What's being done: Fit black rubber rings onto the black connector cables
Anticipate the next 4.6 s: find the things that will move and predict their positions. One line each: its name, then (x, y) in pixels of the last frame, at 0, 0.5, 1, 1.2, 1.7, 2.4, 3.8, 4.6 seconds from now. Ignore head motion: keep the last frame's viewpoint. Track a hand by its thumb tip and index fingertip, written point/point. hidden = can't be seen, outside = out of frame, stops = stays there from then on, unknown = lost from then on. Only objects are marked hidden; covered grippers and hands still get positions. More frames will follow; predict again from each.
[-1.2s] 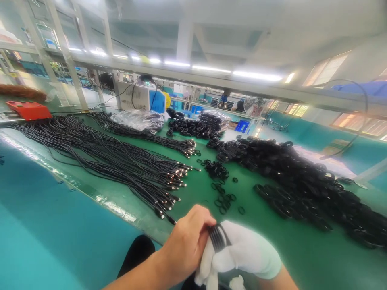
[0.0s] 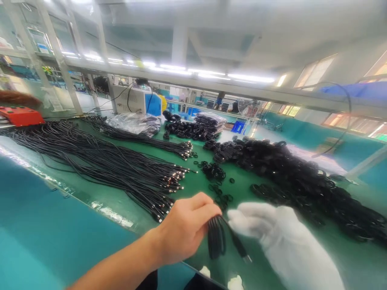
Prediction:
black connector cable: (216, 235) (217, 220) (218, 214) (214, 212) (212, 214) (212, 216) (219, 216) (222, 220)
left hand: (211, 220)/(225, 223) (209, 209)/(221, 213) (209, 203)/(211, 201) (208, 205)/(208, 202) (203, 206)/(204, 204) (202, 207)/(208, 204) (211, 206)/(213, 205) (212, 209)/(216, 210)
right hand: (258, 219)/(225, 216) (210, 241)/(202, 215) (215, 214)/(202, 209) (210, 216)/(200, 212) (206, 212)/(198, 209) (206, 219)/(200, 214) (218, 230)/(205, 214) (227, 236)/(205, 231)

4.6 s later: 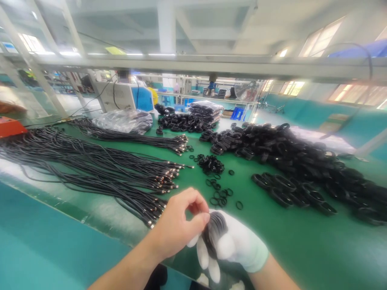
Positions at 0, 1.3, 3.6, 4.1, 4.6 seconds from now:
black connector cable: (215, 230) (231, 203) hidden hidden hidden
left hand: (203, 216)/(207, 217) (207, 186)/(211, 189) unknown
right hand: (219, 257)/(194, 247) (232, 203)/(217, 191) outside outside (182, 269)/(161, 277)

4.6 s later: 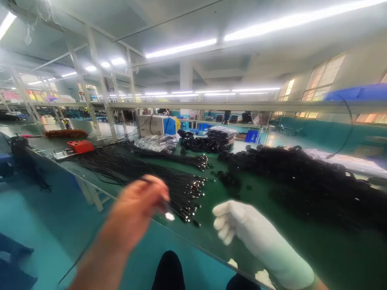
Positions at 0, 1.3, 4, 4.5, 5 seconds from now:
black connector cable: (145, 193) (242, 210) (228, 217) (240, 204) (237, 216)
left hand: (176, 193)/(175, 203) (237, 197)/(238, 201) (221, 196)/(220, 203) (224, 225)/(224, 235) (216, 217)/(214, 233)
right hand: (229, 202)/(216, 216) (244, 189)/(218, 207) (234, 206)/(216, 208) (239, 190)/(231, 189) (245, 197)/(238, 201)

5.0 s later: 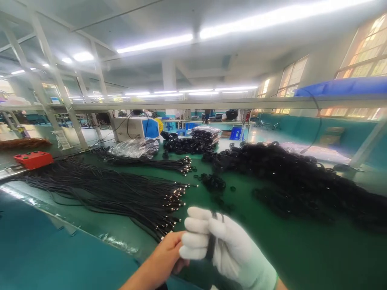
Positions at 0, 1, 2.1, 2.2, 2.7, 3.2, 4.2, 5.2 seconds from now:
black connector cable: (212, 239) (206, 260) (207, 257) (207, 257) (208, 270) (208, 251) (199, 239) (203, 255)
left hand: (192, 238)/(190, 259) (197, 236)/(199, 248) (204, 239)/(201, 234) (203, 236)/(202, 235) (201, 242)/(198, 246) (200, 231)/(202, 232) (197, 242)/(200, 232) (195, 246)/(206, 236)

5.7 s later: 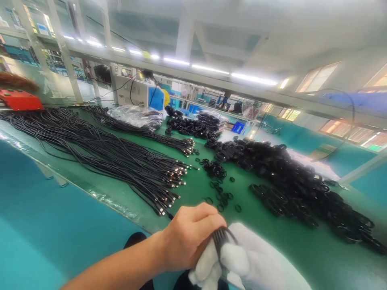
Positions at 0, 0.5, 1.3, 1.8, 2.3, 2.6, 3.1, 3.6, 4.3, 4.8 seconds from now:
black connector cable: (223, 243) (222, 233) (226, 217) (219, 219) (227, 214) (224, 212) (218, 212) (252, 194) (236, 196) (241, 200)
black rubber ring: (209, 201) (209, 201) (209, 201) (209, 201) (209, 201) (209, 201) (209, 201) (209, 201) (216, 195) (216, 206)
left hand: (217, 237)/(230, 232) (209, 217)/(225, 219) (219, 207)/(220, 203) (215, 208)/(218, 209) (214, 210)/(218, 203) (213, 220)/(216, 217) (206, 203)/(217, 205) (208, 184)/(209, 185) (224, 193)/(220, 199) (212, 207)/(213, 210)
right hand: (223, 255)/(209, 270) (221, 257)/(208, 210) (226, 221)/(210, 215) (212, 224)/(203, 218) (221, 212)/(209, 207) (222, 208)/(212, 207) (213, 220)/(207, 216) (249, 188)/(239, 185) (231, 192)/(227, 188) (235, 211)/(226, 198)

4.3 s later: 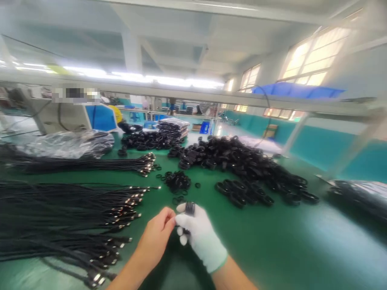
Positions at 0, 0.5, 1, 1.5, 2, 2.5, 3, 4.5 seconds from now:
black connector cable: (189, 216) (189, 225) (179, 236) (181, 232) (182, 231) (175, 231) (172, 227) (170, 235)
black rubber ring: (176, 219) (171, 238) (173, 234) hidden hidden hidden hidden hidden
left hand: (178, 216)/(175, 226) (161, 246)/(162, 250) (166, 253)/(178, 218) (162, 238)/(170, 244) (168, 219)/(174, 206) (170, 226)/(179, 211) (163, 212)/(168, 211) (159, 234)/(169, 213)
right hand: (181, 215)/(182, 208) (180, 247)/(173, 229) (168, 255)/(166, 223) (174, 251)/(169, 226) (176, 250)/(166, 220) (181, 212)/(164, 234) (168, 233)/(165, 216) (175, 219)/(153, 246)

